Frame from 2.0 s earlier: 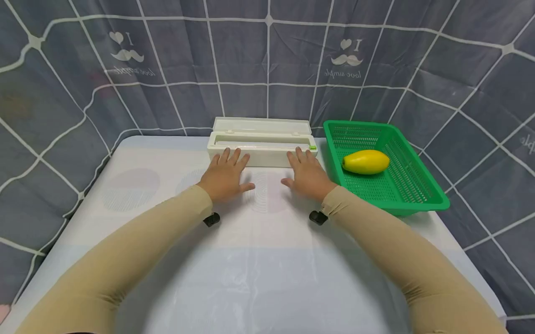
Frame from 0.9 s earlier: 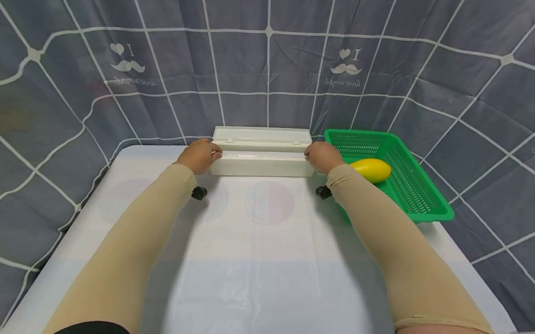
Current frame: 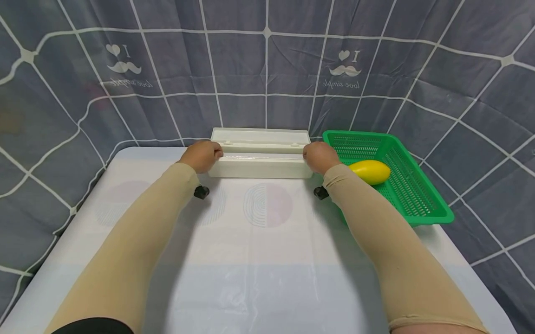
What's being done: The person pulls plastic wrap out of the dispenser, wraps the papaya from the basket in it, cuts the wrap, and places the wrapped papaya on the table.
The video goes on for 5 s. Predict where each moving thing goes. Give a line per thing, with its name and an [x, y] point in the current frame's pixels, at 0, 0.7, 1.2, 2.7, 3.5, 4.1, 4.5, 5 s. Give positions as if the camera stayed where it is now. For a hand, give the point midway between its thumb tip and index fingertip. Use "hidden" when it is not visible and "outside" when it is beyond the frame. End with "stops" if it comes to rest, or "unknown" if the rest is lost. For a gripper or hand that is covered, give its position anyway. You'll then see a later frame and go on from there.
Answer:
right hand: [302, 157] [299, 157] [300, 154] [294, 154] [267, 153] [275, 151] [277, 149] [287, 150]

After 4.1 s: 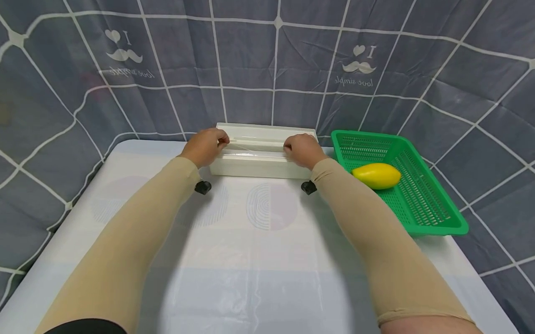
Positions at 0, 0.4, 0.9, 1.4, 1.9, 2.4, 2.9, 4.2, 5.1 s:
left hand: [223, 145] [221, 143] [221, 142] [221, 140] [220, 137] stops
right hand: [282, 150] [284, 147] [295, 150] [295, 148] [300, 143] [302, 142] [307, 143] [316, 152] [309, 154]

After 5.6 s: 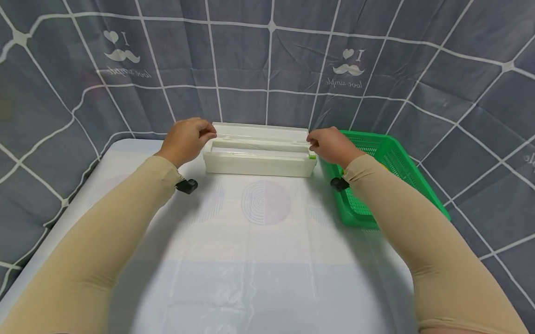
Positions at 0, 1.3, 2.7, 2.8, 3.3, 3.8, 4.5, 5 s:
clear plastic wrap: [262, 147] [264, 143] [265, 131] [265, 131] [265, 126] [265, 126] [266, 128] [264, 169]
left hand: [211, 136] [205, 129] [199, 109] [198, 108] [195, 100] [191, 100] [182, 109] [178, 188]
right hand: [306, 147] [320, 137] [332, 110] [333, 109] [339, 102] [346, 103] [356, 110] [350, 186]

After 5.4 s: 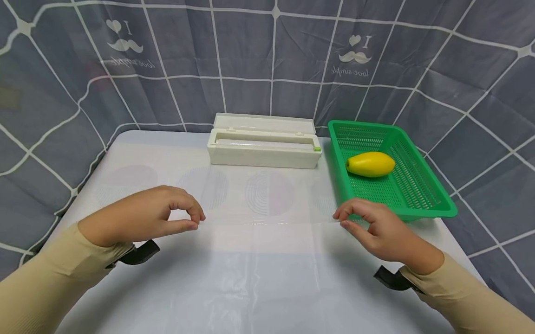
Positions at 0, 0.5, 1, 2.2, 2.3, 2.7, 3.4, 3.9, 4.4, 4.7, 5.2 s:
clear plastic wrap: [267, 189] [265, 201] stops
left hand: [195, 228] [205, 247] [205, 251] [212, 227] [212, 228] [212, 228] [211, 230] stops
right hand: [340, 224] [323, 250] [318, 258] [320, 261] [321, 263] [332, 253] [369, 152] [367, 158] [367, 165] stops

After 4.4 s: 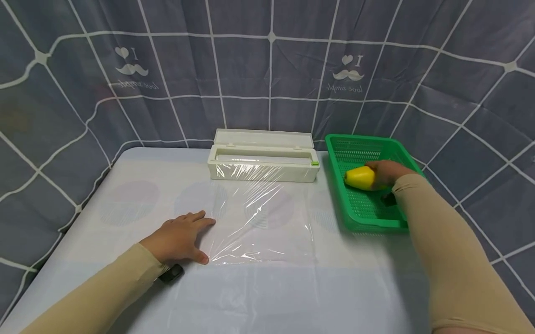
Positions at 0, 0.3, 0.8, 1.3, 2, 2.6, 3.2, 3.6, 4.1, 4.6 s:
yellow papaya: [365, 178] [365, 178] [364, 179] [363, 179] [370, 143] [280, 185] [257, 212] stops
right hand: [365, 177] [363, 177] [363, 178] [363, 179] [369, 145] [282, 185] [259, 210] [262, 211] stops

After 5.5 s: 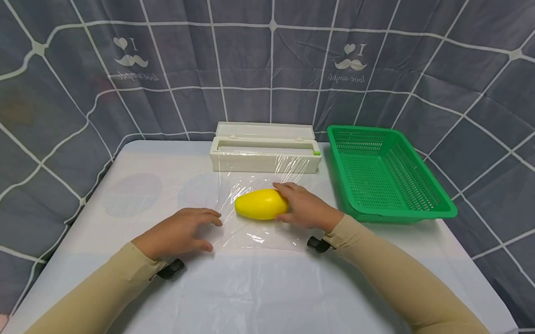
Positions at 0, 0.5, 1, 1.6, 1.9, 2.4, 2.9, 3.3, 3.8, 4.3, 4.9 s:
clear plastic wrap: [264, 202] [264, 202] [264, 202] [264, 204] [264, 204] [264, 204] [264, 202] [265, 198] [265, 195] [265, 191] [266, 186]
left hand: [212, 239] [206, 256] [204, 256] [202, 250] [202, 247] [202, 253] [200, 242] [203, 237] [206, 224] [206, 213] [210, 192]
right hand: [271, 202] [304, 243] [317, 258] [320, 251] [315, 256] [317, 253] [319, 247] [322, 240] [325, 227] [325, 215] [322, 195]

